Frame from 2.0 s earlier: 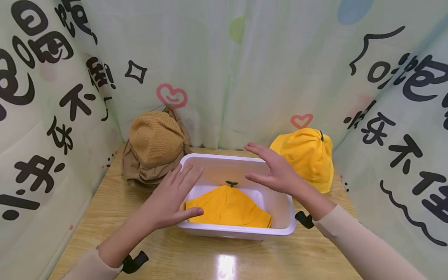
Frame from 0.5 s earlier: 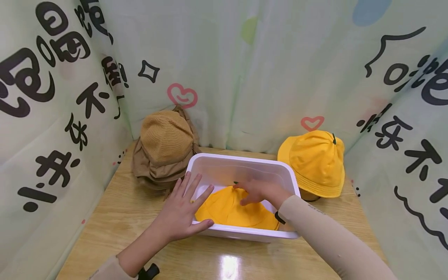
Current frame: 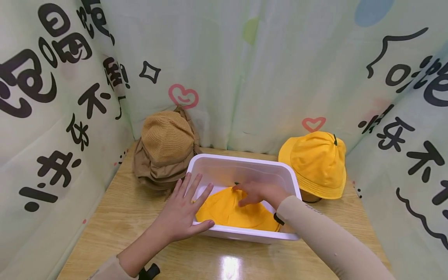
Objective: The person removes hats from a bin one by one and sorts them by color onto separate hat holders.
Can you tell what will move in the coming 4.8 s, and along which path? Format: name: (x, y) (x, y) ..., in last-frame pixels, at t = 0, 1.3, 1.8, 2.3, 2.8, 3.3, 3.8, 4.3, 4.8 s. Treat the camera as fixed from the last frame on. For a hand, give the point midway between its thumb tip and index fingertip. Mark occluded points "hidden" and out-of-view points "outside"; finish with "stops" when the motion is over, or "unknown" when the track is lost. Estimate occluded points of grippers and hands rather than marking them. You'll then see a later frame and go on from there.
yellow bucket hat with green sprout: (236, 210) (237, 210) (240, 206) (245, 194) (250, 182) (262, 165) (288, 156) (305, 151) (324, 155)
right hand: (242, 197) (243, 191) (245, 188) (254, 176) (266, 163) (283, 147) (306, 135) (331, 128) (353, 131)

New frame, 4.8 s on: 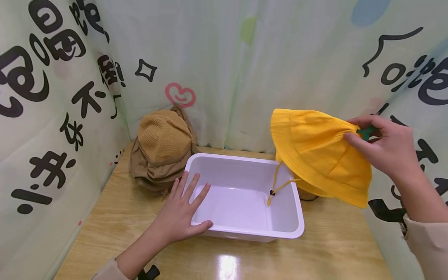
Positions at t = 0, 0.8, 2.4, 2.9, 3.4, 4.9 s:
yellow bucket hat with green sprout: (323, 154) (362, 156) hidden (377, 148) (377, 144) (327, 157)
right hand: (350, 130) (399, 130) unknown

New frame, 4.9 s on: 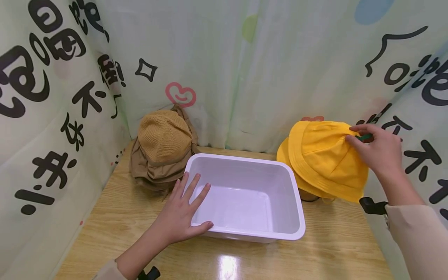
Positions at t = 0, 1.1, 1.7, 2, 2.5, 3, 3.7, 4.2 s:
yellow bucket hat with green sprout: (329, 158) (320, 158) (318, 156) (318, 156) (318, 156) (314, 156) stops
right hand: (353, 132) (338, 129) (333, 158) (325, 161) (323, 160) (320, 161) (315, 161) (320, 161)

